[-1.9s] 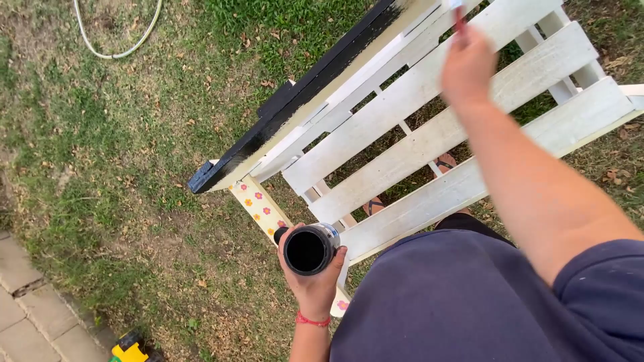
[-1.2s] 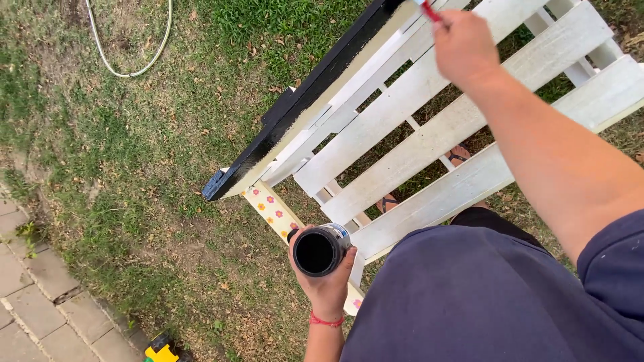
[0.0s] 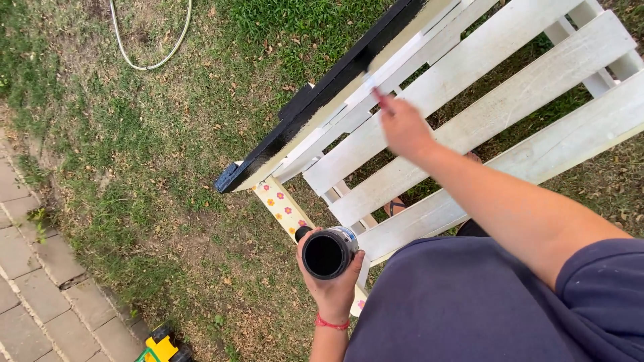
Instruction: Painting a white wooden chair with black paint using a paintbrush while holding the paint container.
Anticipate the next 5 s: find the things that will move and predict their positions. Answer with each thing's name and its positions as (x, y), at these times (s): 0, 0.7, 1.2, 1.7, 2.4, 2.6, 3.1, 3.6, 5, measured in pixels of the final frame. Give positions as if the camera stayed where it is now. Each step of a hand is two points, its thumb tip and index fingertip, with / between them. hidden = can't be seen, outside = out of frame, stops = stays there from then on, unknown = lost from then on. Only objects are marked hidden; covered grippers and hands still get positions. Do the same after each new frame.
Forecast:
black paint jar: (329, 252) (329, 251) (311, 236) (289, 250) (270, 279) (281, 275) (312, 253) (342, 184) (370, 173)
paintbrush with red and yellow handle: (380, 98) outside (436, 102) (461, 106) (386, 322) (328, 326) (342, 255) (441, 138) (450, 47)
left hand: (361, 253)/(311, 234) (358, 249)/(314, 231) (342, 238)/(294, 220) (318, 252)/(265, 236) (265, 272)/(233, 266) (272, 268)/(246, 262) (301, 243)/(274, 235) (357, 185)/(307, 166) (397, 189)/(361, 145)
right hand: (383, 110)/(378, 106) (541, 4)/(531, 16) (478, 115)/(445, 97) (525, 125)/(523, 68) outside/(449, 348) outside/(346, 337) (344, 240)/(364, 225) (465, 91)/(471, 116) (455, 69)/(459, 50)

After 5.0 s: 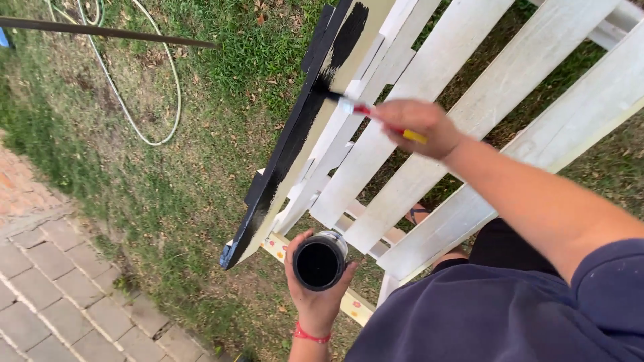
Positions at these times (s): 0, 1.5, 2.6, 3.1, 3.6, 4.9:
black paint jar: (320, 259) (315, 258) (309, 271) (308, 270) (312, 269) (336, 260)
paintbrush with red and yellow handle: (366, 112) (370, 97) (376, 71) (327, 129) (371, 80) outside
left hand: (353, 265)/(304, 236) (349, 264)/(298, 236) (343, 274)/(290, 248) (343, 272)/(289, 247) (342, 270)/(294, 245) (377, 265)/(314, 234)
right hand: (382, 126)/(371, 117) (377, 127)/(366, 115) (382, 103)/(375, 88) (345, 155)/(334, 140) (390, 107)/(378, 98) outside

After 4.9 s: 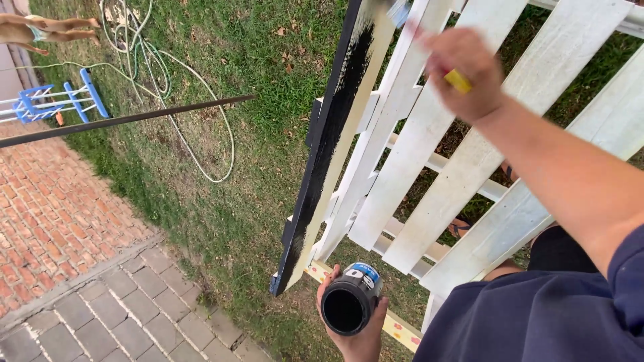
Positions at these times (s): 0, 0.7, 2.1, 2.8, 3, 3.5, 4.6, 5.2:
black paint jar: (350, 300) (357, 317) (357, 328) (360, 319) (358, 318) (360, 316) (363, 330) (368, 358)
paintbrush with red and yellow handle: (416, 30) (411, 15) (397, 41) (379, 101) outside hidden outside (349, 209)
left hand: (387, 302)/(330, 278) (396, 314)/(334, 294) (394, 319)/(333, 304) (394, 312)/(336, 295) (395, 312)/(334, 297) (395, 309)/(337, 294) (396, 321)/(343, 305) (400, 352)/(345, 339)
right hand: (432, 58)/(426, 57) (428, 39)/(416, 34) (411, 44)/(411, 56) (399, 86)/(399, 95) outside outside outside (369, 213)/(370, 222)

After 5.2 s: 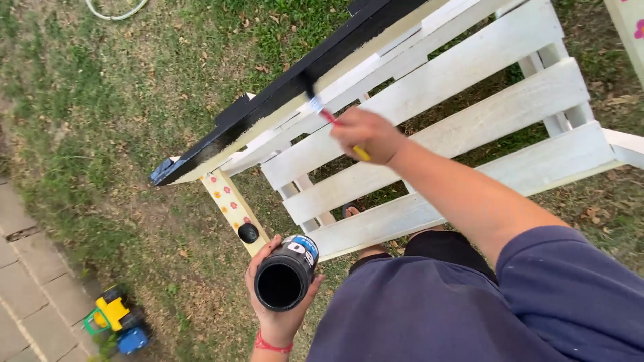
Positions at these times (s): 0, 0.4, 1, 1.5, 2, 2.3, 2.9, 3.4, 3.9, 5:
black paint jar: (286, 274) (257, 283) (288, 264) (327, 238) (341, 227) (339, 226) (338, 221) (341, 218) (326, 220) (337, 221)
paintbrush with red and yellow handle: (330, 119) (490, 25) outside (444, 59) outside (512, 6) (506, 16) outside outside outside
left hand: (320, 277)/(270, 246) (293, 287)/(239, 258) (326, 268)/(272, 233) (363, 247)/(312, 200) (378, 240)/(325, 187) (376, 239)/(322, 189) (376, 233)/(323, 185) (378, 229)/(325, 181) (364, 231)/(314, 181) (373, 234)/(320, 183)
right hand: (346, 135)/(346, 143) (475, 50)/(467, 48) outside (471, 78)/(467, 87) outside (528, 17)/(530, 36) (526, 33)/(522, 43) outside outside outside

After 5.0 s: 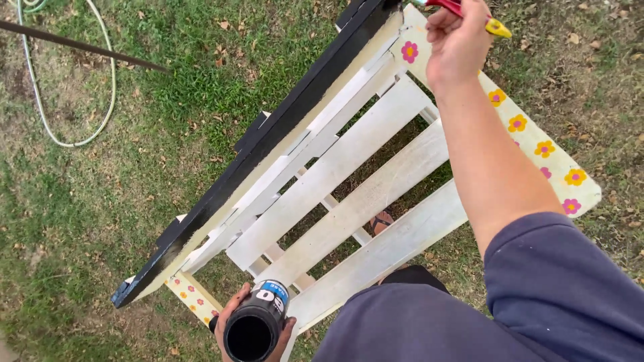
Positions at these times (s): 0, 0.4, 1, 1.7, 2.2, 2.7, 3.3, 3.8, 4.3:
black paint jar: (257, 322) (256, 322) (254, 321) (254, 322) (254, 327) (254, 328) (249, 334) (247, 338) (245, 349)
paintbrush with red and yellow handle: (448, 5) (428, 46) (470, 47) outside (430, 6) (437, 14) (414, 52) (407, 72) (408, 168)
left hand: (293, 323)/(237, 293) (292, 321)/(237, 291) (289, 319)/(234, 292) (289, 320)/(233, 292) (289, 322)/(235, 295) (289, 324)/(236, 296) (285, 327)/(230, 303) (283, 332)/(230, 308) (282, 339)/(221, 327)
right hand: (461, 7)/(445, 11) (437, 56)/(429, 47) (479, 42)/(467, 37) outside/(455, 6) (447, 10)/(428, 6) (448, 23)/(431, 17) (417, 69)/(408, 60) (407, 87)/(398, 81) (415, 176)/(414, 175)

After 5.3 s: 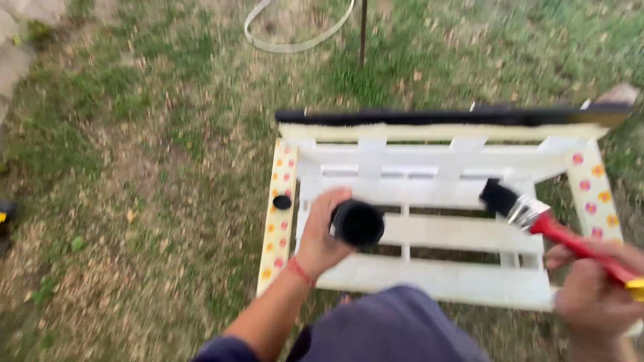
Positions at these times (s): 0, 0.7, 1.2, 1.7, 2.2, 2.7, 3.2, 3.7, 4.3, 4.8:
black paint jar: (356, 223) (366, 269) (373, 294) (365, 299) (368, 277) (417, 262) (484, 236) (523, 201) (506, 191) (483, 191)
paintbrush with red and yellow handle: (553, 230) (514, 287) (463, 359) (402, 353) (438, 301) (521, 324) (635, 313) outside (606, 172) (575, 165)
left hand: (364, 236)/(349, 196) (368, 256)/(362, 237) (370, 276)/(366, 259) (362, 282)/(358, 267) (366, 270)/(363, 243) (407, 279)/(413, 233) (489, 264)/(485, 209) (536, 229)/(525, 177) (519, 218)/(503, 169) (499, 215)/(476, 169)

